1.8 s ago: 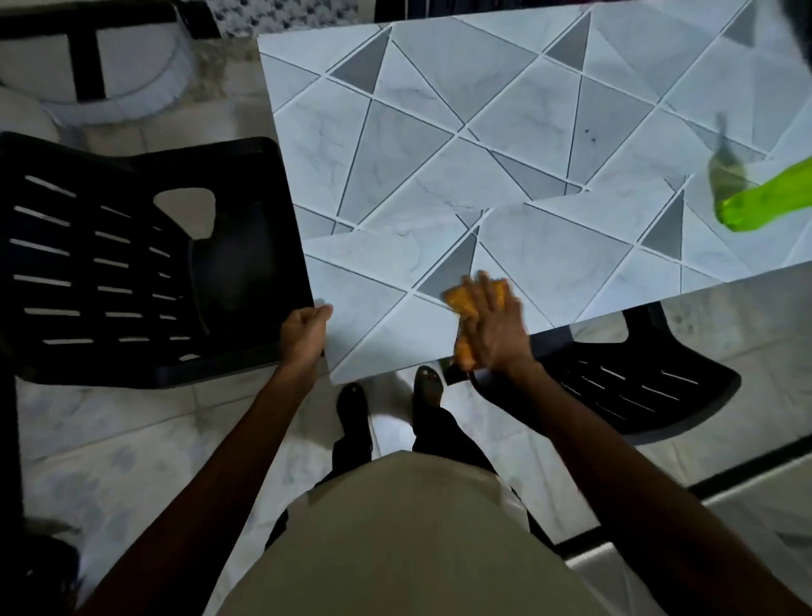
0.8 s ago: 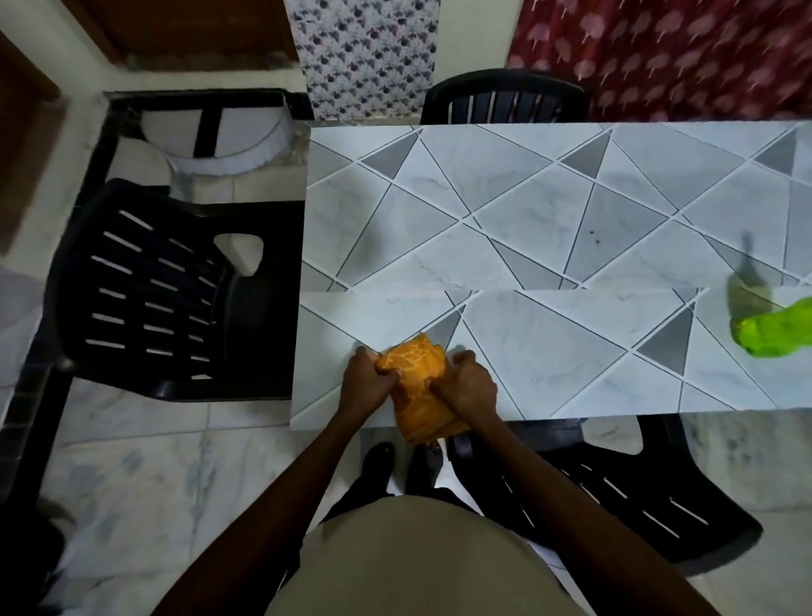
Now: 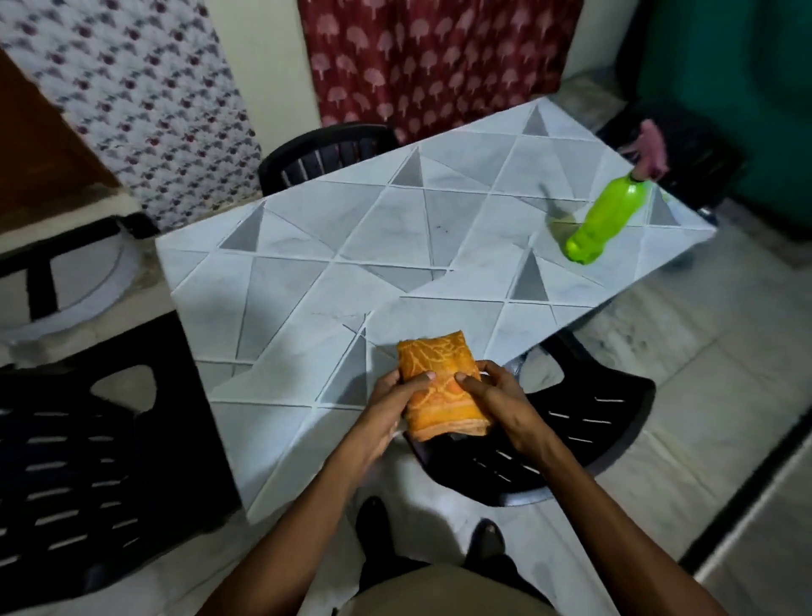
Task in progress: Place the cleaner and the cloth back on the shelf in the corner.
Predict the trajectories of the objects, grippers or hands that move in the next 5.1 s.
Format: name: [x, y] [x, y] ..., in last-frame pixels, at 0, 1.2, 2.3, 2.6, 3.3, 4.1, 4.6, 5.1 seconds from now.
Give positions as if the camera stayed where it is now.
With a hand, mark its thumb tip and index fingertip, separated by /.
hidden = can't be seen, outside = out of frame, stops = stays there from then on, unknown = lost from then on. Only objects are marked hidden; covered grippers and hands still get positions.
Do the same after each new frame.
orange patterned cloth: [441, 385] [672, 229] [666, 207] [687, 260] outside outside hidden hidden
green spray bottle with pink nozzle: [614, 207] [614, 207] [638, 205] [658, 229] [687, 603] outside outside hidden
left hand: [435, 378]/[431, 370] [679, 219]/[662, 220] [664, 200]/[661, 204] [687, 252]/[680, 259] outside unknown
right hand: [453, 376]/[460, 373] [723, 232]/[724, 199] [664, 140]/[632, 144] [664, 170]/[672, 162] outside outside unknown

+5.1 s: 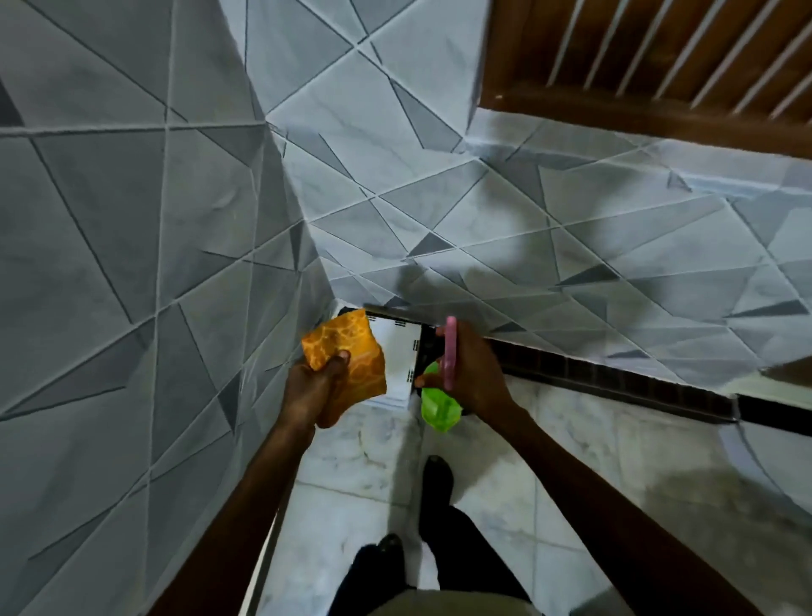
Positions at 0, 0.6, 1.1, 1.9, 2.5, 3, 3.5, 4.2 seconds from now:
orange patterned cloth: [346, 362] [324, 288] [342, 305] [343, 314] [317, 314] [311, 318] [348, 339] [402, 341]
green spray bottle with pink nozzle: [441, 391] [404, 309] [400, 320] [399, 323] [366, 313] [362, 316] stops
left hand: [348, 349]/[338, 349] [324, 284]/[321, 288] [343, 303]/[340, 303] [343, 311]/[340, 314] [321, 308]/[315, 310] [314, 312]/[309, 316] [353, 328]/[353, 332] [393, 341]/[389, 329]
right hand: [411, 385]/[441, 334] [383, 307]/[404, 278] [382, 317]/[400, 298] [384, 323]/[397, 298] [357, 309]/[366, 288] [351, 316]/[361, 286] [372, 324]/[375, 347] [407, 344]/[415, 341]

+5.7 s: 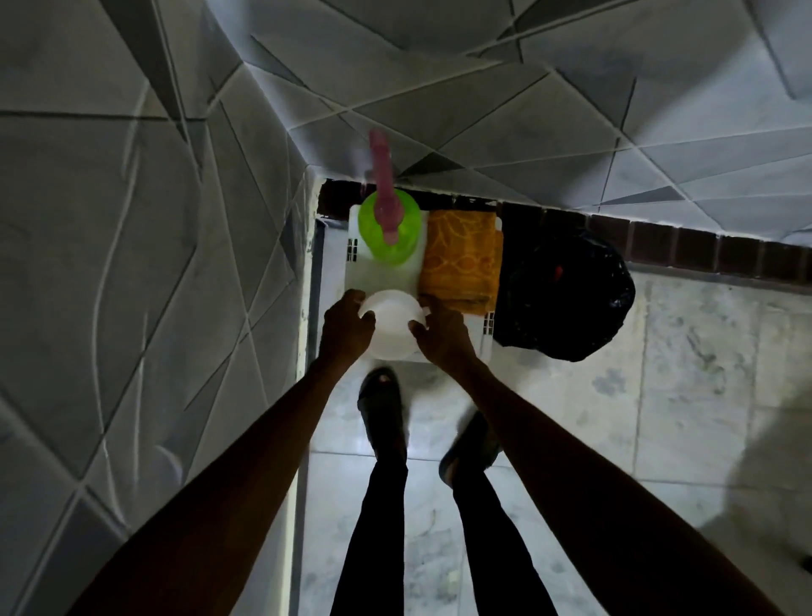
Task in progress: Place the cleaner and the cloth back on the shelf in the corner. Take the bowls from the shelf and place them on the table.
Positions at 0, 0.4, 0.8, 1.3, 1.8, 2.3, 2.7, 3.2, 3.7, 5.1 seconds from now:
stack of white bowls: [392, 324] [428, 364] hidden hidden hidden hidden hidden hidden hidden hidden
left hand: [370, 316]/[361, 297] [389, 345]/[396, 324] outside unknown
right hand: [408, 322]/[420, 299] [469, 364]/[481, 356] outside unknown

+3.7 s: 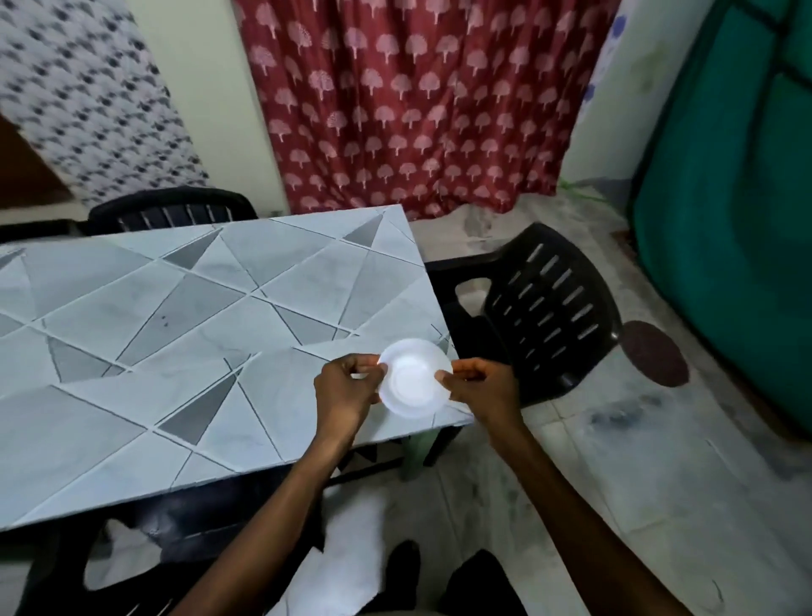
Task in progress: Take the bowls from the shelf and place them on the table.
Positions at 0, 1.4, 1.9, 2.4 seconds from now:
stack of white bowls: [414, 377] [150, 323] [134, 323] [124, 310]
left hand: [384, 366]/[379, 363] [124, 334]/[122, 334] [109, 332]/[107, 334] [72, 301]/[107, 336]
right hand: [439, 379]/[450, 375] [172, 314]/[172, 303] [158, 313]/[156, 305] [146, 296]/[146, 289]

